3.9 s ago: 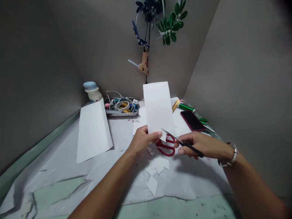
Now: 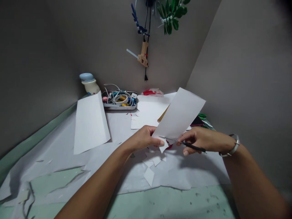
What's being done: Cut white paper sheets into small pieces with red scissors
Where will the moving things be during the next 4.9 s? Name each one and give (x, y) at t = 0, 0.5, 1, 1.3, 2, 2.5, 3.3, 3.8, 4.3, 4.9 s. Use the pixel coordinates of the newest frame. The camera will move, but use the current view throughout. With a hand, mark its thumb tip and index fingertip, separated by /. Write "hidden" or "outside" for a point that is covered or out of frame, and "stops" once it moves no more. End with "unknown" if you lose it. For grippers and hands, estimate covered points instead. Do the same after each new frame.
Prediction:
black-handled scissors: (182, 143) (180, 141) (179, 142) (176, 142) (170, 142) (168, 142) (165, 129) (174, 120) (172, 123) (169, 127)
folded white paper sheet with gold inside: (180, 115) (175, 116) (178, 115) (177, 116) (173, 116) (171, 117) stops
white diamond paper template: (163, 145) (162, 144) (163, 144) (163, 144) (159, 144) (158, 143) (155, 137) (161, 126) (159, 126) (157, 126)
small white paper cutout: hidden hidden hidden hidden hidden hidden (153, 133) (159, 122) (158, 124) (155, 123)
left hand: (164, 144)/(166, 142) (163, 144)/(165, 141) (163, 145)/(165, 141) (164, 145)/(166, 140) (159, 144)/(162, 139) (158, 144)/(162, 138) (157, 139)/(160, 121) (161, 129)/(161, 129) (162, 129)/(158, 133) (160, 128)/(157, 131)
right hand: (184, 156)/(177, 149) (183, 157)/(176, 149) (181, 157)/(174, 149) (178, 155)/(173, 150) (170, 154)/(168, 150) (168, 153)/(168, 150) (162, 138)/(159, 131) (166, 128)/(168, 122) (164, 129)/(165, 123) (164, 134)/(164, 127)

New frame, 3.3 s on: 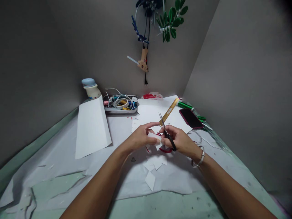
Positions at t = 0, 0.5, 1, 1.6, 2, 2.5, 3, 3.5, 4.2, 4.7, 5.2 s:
black-handled scissors: (166, 133) (175, 124) (172, 127) (170, 131) (175, 136) (173, 137) (172, 137) (172, 138) (172, 138) (171, 139) (173, 133)
white diamond paper template: (156, 141) (162, 130) (160, 130) (157, 129) (156, 130) (157, 131) (157, 131) (157, 131) (156, 131) (157, 133) (159, 136)
small white paper cutout: (154, 136) (160, 126) (158, 127) (156, 127) (155, 127) (156, 128) (156, 128) (156, 128) (156, 129) (157, 131) (159, 133)
left hand: (158, 142)/(160, 125) (162, 132)/(162, 132) (163, 132)/(159, 136) (161, 132)/(158, 135) (159, 132)/(155, 136) (160, 134)/(157, 137) (160, 134)/(157, 137) (160, 134)/(156, 137) (160, 135)/(156, 138) (161, 137)/(158, 140) (162, 141)/(159, 142)
right hand: (163, 142)/(160, 134) (167, 132)/(169, 126) (165, 133)/(166, 127) (165, 138)/(165, 131) (173, 149)/(173, 141) (171, 150)/(171, 142) (171, 151)/(170, 143) (172, 149)/(171, 144) (169, 149)/(170, 145) (169, 151)/(170, 147) (170, 143)/(170, 141)

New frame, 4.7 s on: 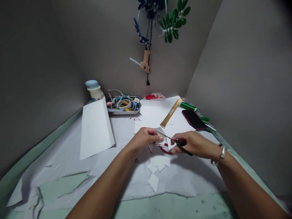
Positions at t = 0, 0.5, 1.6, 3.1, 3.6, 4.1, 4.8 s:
black-handled scissors: (175, 141) (177, 134) (180, 126) (185, 129) (187, 137) (185, 137) (183, 138)
white diamond paper template: (160, 134) (163, 137) (166, 129) (167, 130) (158, 124) (161, 128) (162, 128)
small white paper cutout: (160, 132) (162, 134) (167, 128) (167, 128) (159, 123) (163, 126) (163, 127)
left hand: (164, 139)/(161, 141) (165, 142)/(163, 143) (170, 137)/(169, 133) (170, 134)/(169, 132) (161, 127)/(158, 129) (164, 131)/(162, 134) (165, 132)/(162, 135)
right hand: (173, 152)/(173, 149) (173, 145)/(173, 142) (171, 131)/(173, 126) (174, 131)/(180, 127) (185, 149)/(181, 144) (184, 149)/(180, 147) (181, 149)/(178, 145)

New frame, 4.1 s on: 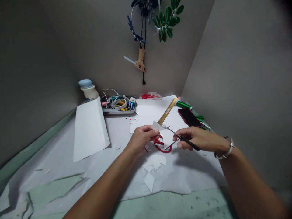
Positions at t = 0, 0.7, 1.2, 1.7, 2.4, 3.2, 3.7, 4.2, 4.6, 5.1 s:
black-handled scissors: (180, 136) (178, 137) (178, 137) (177, 137) (176, 137) (175, 138) (175, 138) (174, 136) (173, 135) (173, 135)
right hand: (178, 147)/(175, 145) (175, 147)/(173, 144) (175, 148)/(174, 146) (174, 148)/(173, 145) (174, 148)/(174, 145) (173, 148)/(170, 144) (172, 148)/(171, 144) (171, 146)/(171, 142) (170, 146)/(170, 141) (170, 143)/(169, 139)

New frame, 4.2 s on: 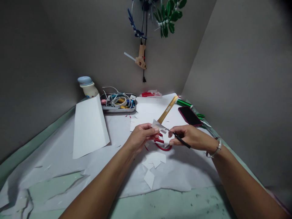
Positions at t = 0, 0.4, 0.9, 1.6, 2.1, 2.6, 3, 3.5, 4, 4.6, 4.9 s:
black-handled scissors: (175, 134) (174, 133) (173, 133) (173, 133) (172, 133) (173, 127) (170, 128) (172, 124) (171, 126) (176, 134) (174, 134)
white diamond paper template: (156, 125) (156, 125) (156, 126) (155, 126) (157, 127) (160, 132) (161, 134) (161, 129) (161, 129) (157, 127) (158, 129)
small white paper cutout: (157, 125) (157, 125) (156, 125) (156, 125) (157, 127) (160, 131) (161, 132) (161, 128) (161, 128) (157, 126) (158, 127)
left hand: (159, 129)/(157, 132) (159, 131)/(156, 131) (159, 131)/(154, 132) (158, 130)/(156, 131) (159, 132)/(157, 133) (161, 136)/(160, 137) (163, 138)/(160, 139) (164, 132)/(163, 130) (163, 131)/(162, 132) (159, 128)/(157, 129) (160, 130)/(159, 130)
right hand: (171, 144)/(171, 140) (171, 144)/(170, 139) (170, 141)/(169, 137) (169, 141)/(169, 139) (168, 142)/(170, 141) (168, 135)/(166, 127) (166, 135)/(165, 129) (165, 130)/(166, 124) (165, 131)/(166, 125) (173, 146)/(173, 140) (172, 147)/(172, 140)

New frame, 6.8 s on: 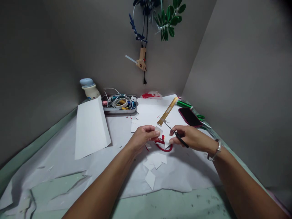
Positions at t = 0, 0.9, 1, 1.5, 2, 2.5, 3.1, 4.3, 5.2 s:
black-handled scissors: (176, 133) (181, 125) (182, 125) (180, 131) (186, 125) (175, 129) (170, 132) (176, 130) (173, 130)
folded white paper sheet with gold inside: (172, 120) (172, 120) (172, 120) (171, 122) (169, 117) (166, 116) (167, 114) (174, 113) (166, 113)
white diamond paper template: (158, 132) hidden hidden hidden hidden (162, 132) (162, 131) (163, 136) (161, 136)
small white paper cutout: (158, 131) (158, 159) (159, 156) hidden hidden hidden hidden hidden hidden
left hand: (162, 133)/(160, 134) (162, 155)/(159, 155) (163, 150)/(159, 152) (165, 148)/(167, 141) (156, 137)/(157, 130) (165, 134)/(166, 132) (165, 134)/(163, 130) (165, 136)/(166, 132) (162, 133)/(159, 138)
right hand: (171, 142)/(171, 139) (179, 135)/(176, 128) (181, 135)/(178, 129) (177, 137)/(176, 131) (176, 128)/(180, 123) (168, 131)/(171, 127) (165, 135)/(168, 128) (168, 132)/(172, 127) (165, 134)/(168, 128)

